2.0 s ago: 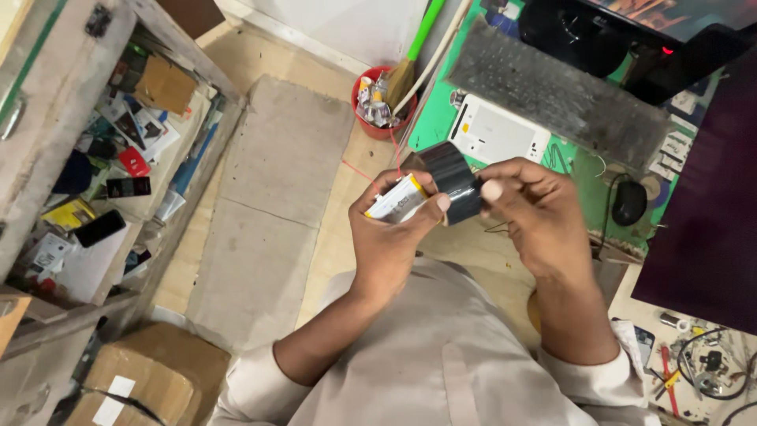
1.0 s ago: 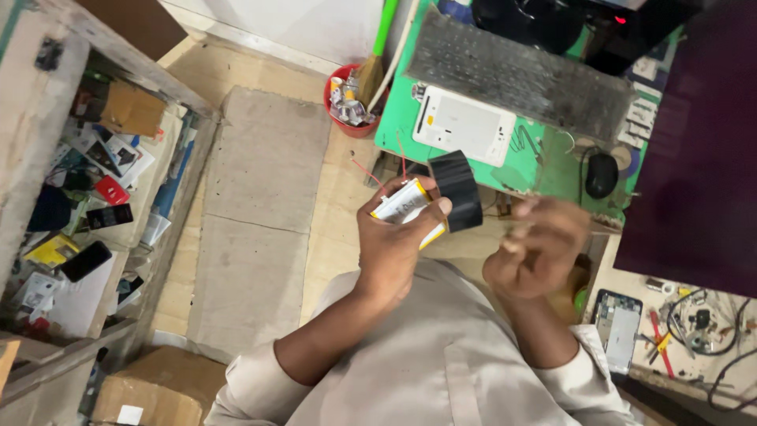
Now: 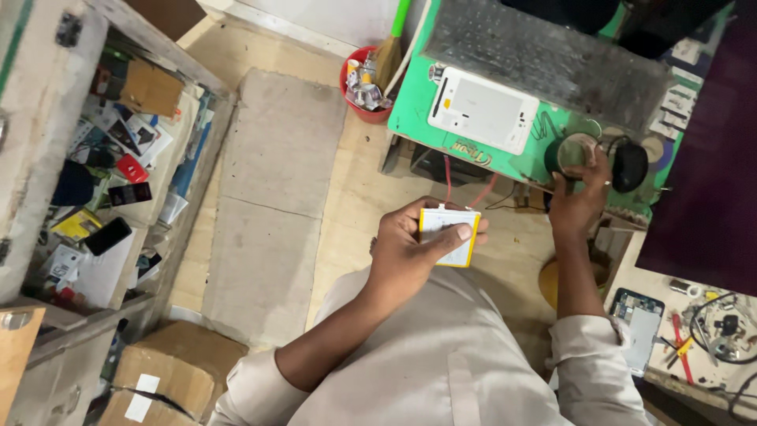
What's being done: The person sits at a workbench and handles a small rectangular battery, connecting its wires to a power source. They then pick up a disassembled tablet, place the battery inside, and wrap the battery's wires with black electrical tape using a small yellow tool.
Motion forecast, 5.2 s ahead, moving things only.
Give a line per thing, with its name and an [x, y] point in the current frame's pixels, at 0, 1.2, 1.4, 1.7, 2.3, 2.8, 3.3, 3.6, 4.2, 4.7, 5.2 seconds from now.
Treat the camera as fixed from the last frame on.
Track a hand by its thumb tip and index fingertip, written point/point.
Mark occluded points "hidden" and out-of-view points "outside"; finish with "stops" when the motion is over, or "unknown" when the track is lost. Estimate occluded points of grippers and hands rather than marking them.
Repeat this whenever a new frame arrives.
white battery with yellow edges and wires: [448, 235] [451, 262] [464, 256] [487, 247] [520, 247] [539, 250] [535, 255] [533, 265] [532, 283] [522, 287] [511, 285]
left hand: [464, 229]/[466, 220] [472, 243]/[476, 223] [476, 234]/[477, 220] [493, 222]/[490, 209] [517, 220]/[520, 210] [535, 218]/[534, 214] [530, 227]/[533, 227] [530, 236]/[532, 239] [536, 260]/[529, 257] [535, 261]/[526, 247] [508, 247]/[507, 245]
right hand: [557, 172]/[601, 149] [506, 243]/[501, 230] [523, 253]/[521, 241] [527, 256]/[518, 251] [536, 212]/[535, 207] [550, 216]/[550, 207] [561, 248]/[569, 220] [558, 252]/[570, 258] [548, 265]/[559, 252] [545, 259]/[553, 254] [550, 276]/[603, 218]

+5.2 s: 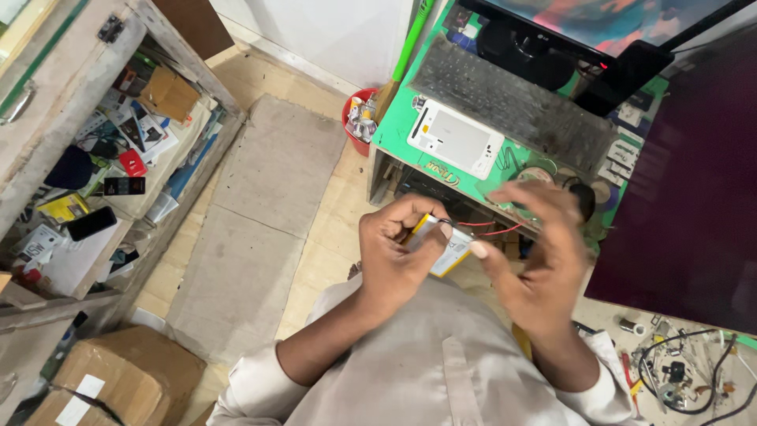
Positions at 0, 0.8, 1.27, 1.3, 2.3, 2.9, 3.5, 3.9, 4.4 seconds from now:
white battery with yellow edges and wires: [440, 245] [434, 236] [418, 238] [415, 240] [408, 141] stops
roll of black tape: [532, 181] [532, 181] [532, 181] [532, 181] [532, 181] [533, 188] [506, 207] [479, 226] [454, 235]
left hand: [447, 224]/[445, 222] [426, 207]/[435, 207] [418, 212]/[418, 214] [415, 213]/[415, 216] [411, 125]/[404, 118] [404, 136]/[390, 104] [460, 178]/[466, 159] [475, 220]/[463, 229] [448, 247]/[450, 236]
right hand: [472, 240]/[511, 190] [457, 221]/[456, 213] [434, 236]/[440, 221] [431, 238]/[436, 222] [471, 242]/[477, 232] [521, 216]/[534, 207] [530, 226]/[525, 217] [512, 224]/[498, 226] [476, 230]/[476, 234]

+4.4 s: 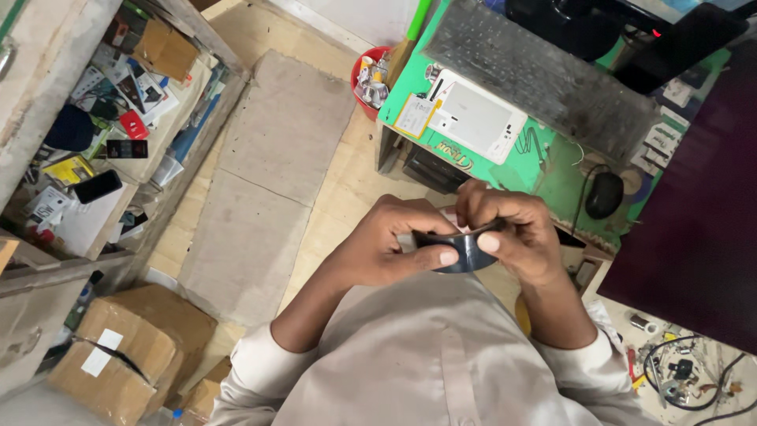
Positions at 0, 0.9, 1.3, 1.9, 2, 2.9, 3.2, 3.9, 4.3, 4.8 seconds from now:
roll of black tape: [459, 247] [352, 234] [300, 237] [255, 246] [250, 247] [221, 241] [215, 244] [210, 259] [242, 241] [269, 223]
left hand: [451, 257]/[455, 242] [365, 279]/[369, 261] [338, 282]/[337, 258] [295, 276]/[293, 257] [292, 275]/[290, 256] [266, 265]/[263, 244] [262, 262]/[257, 244] [259, 271]/[247, 250] [297, 255]/[288, 231] [312, 243]/[306, 216]
right hand: [484, 240]/[485, 240] [398, 258]/[413, 242] [366, 259]/[371, 243] [336, 240]/[329, 225] [333, 241]/[322, 225] [307, 230]/[292, 215] [293, 230]/[280, 213] [296, 232]/[278, 213] [310, 226]/[301, 213] [347, 213]/[336, 194]

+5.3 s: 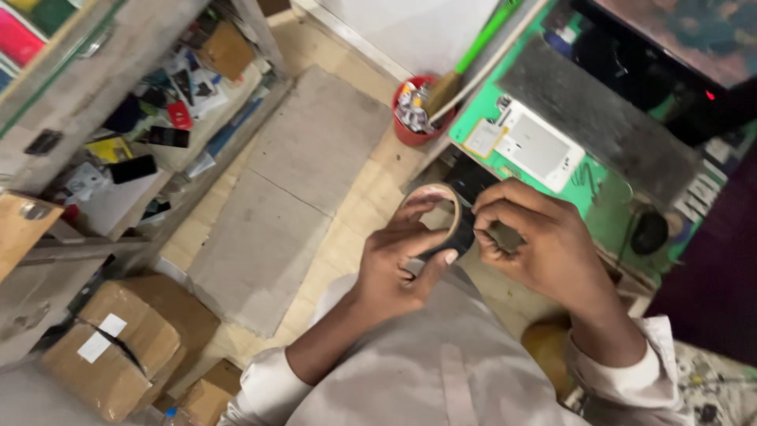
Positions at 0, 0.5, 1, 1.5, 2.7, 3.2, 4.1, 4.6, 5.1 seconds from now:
roll of black tape: [438, 221] [453, 228] [460, 229] [499, 227] [570, 237] [529, 216] [585, 267] [579, 310] [544, 320]
left hand: [451, 252]/[457, 234] [461, 256]/[468, 239] [467, 255]/[474, 232] [505, 254]/[518, 233] [574, 256]/[579, 248] [514, 220]/[520, 216] [565, 266]/[582, 245] [575, 281]/[582, 275] [586, 289]/[588, 278]
right hand: [484, 240]/[487, 223] [490, 243]/[499, 230] [500, 238]/[503, 224] [530, 242]/[540, 231] [589, 238]/[607, 235] [576, 218]/[577, 220] [579, 255]/[591, 257] [590, 295]/[609, 297] [552, 313]/[539, 335]

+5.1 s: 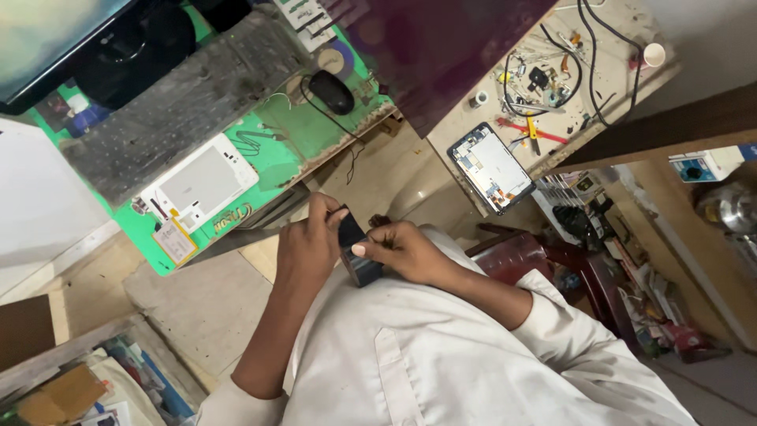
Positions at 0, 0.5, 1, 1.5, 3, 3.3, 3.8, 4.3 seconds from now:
roll of black tape: [361, 263] [374, 255] [393, 250] [380, 266] [330, 306] [326, 307] [318, 302] [318, 302]
yellow-handled cutter: [532, 133] [532, 133] [533, 130] [554, 127] [359, 285] [353, 283] [405, 192] [346, 213]
piece of black tape: hidden hidden hidden hidden hidden hidden [268, 259] [265, 236]
left hand: [344, 210]/[331, 207] [358, 203]/[343, 194] [376, 195]/[363, 188] [359, 214]/[344, 207] [312, 248]/[290, 249] [308, 249]/[284, 252] [290, 256]/[260, 251] [304, 267]/[255, 242]
right hand: [359, 249]/[379, 264] [452, 191]/[448, 188] [538, 129]/[541, 124] [560, 125]/[552, 128] [334, 283]/[328, 284] [330, 284]/[323, 285] [383, 194]/[381, 193] [343, 192]/[326, 196]

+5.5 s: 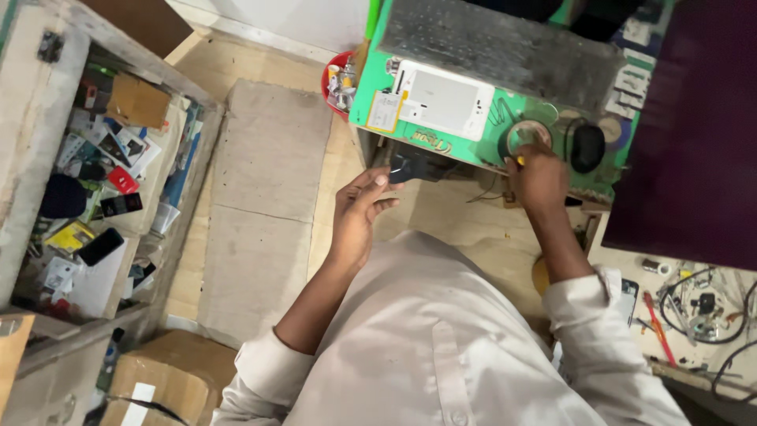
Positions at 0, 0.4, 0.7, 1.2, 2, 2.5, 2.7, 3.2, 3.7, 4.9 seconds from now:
yellow-handled cutter: [519, 162] [473, 169] [479, 175] [499, 185] [496, 191] [497, 188] [518, 183] [521, 190] [508, 211] [556, 218]
piece of black tape: [416, 167] [416, 170] [418, 168] [439, 173] [444, 188] [440, 170] [422, 165] [431, 181] [442, 198] [437, 217]
left hand: [382, 178]/[396, 171] [399, 185]/[405, 171] [402, 175]/[404, 158] [410, 166]/[418, 150] [438, 188]/[441, 174] [426, 170]/[426, 163] [424, 173]/[420, 157] [434, 189]/[431, 167] [446, 205]/[448, 186] [441, 213]/[445, 206]
right hand: [503, 157]/[518, 149] [440, 172]/[433, 162] [436, 173]/[439, 168] [455, 178]/[458, 175] [452, 189]/[455, 184] [461, 178]/[469, 153] [495, 173]/[488, 167] [535, 178]/[502, 175] [477, 215]/[477, 200] [527, 211]/[521, 205]

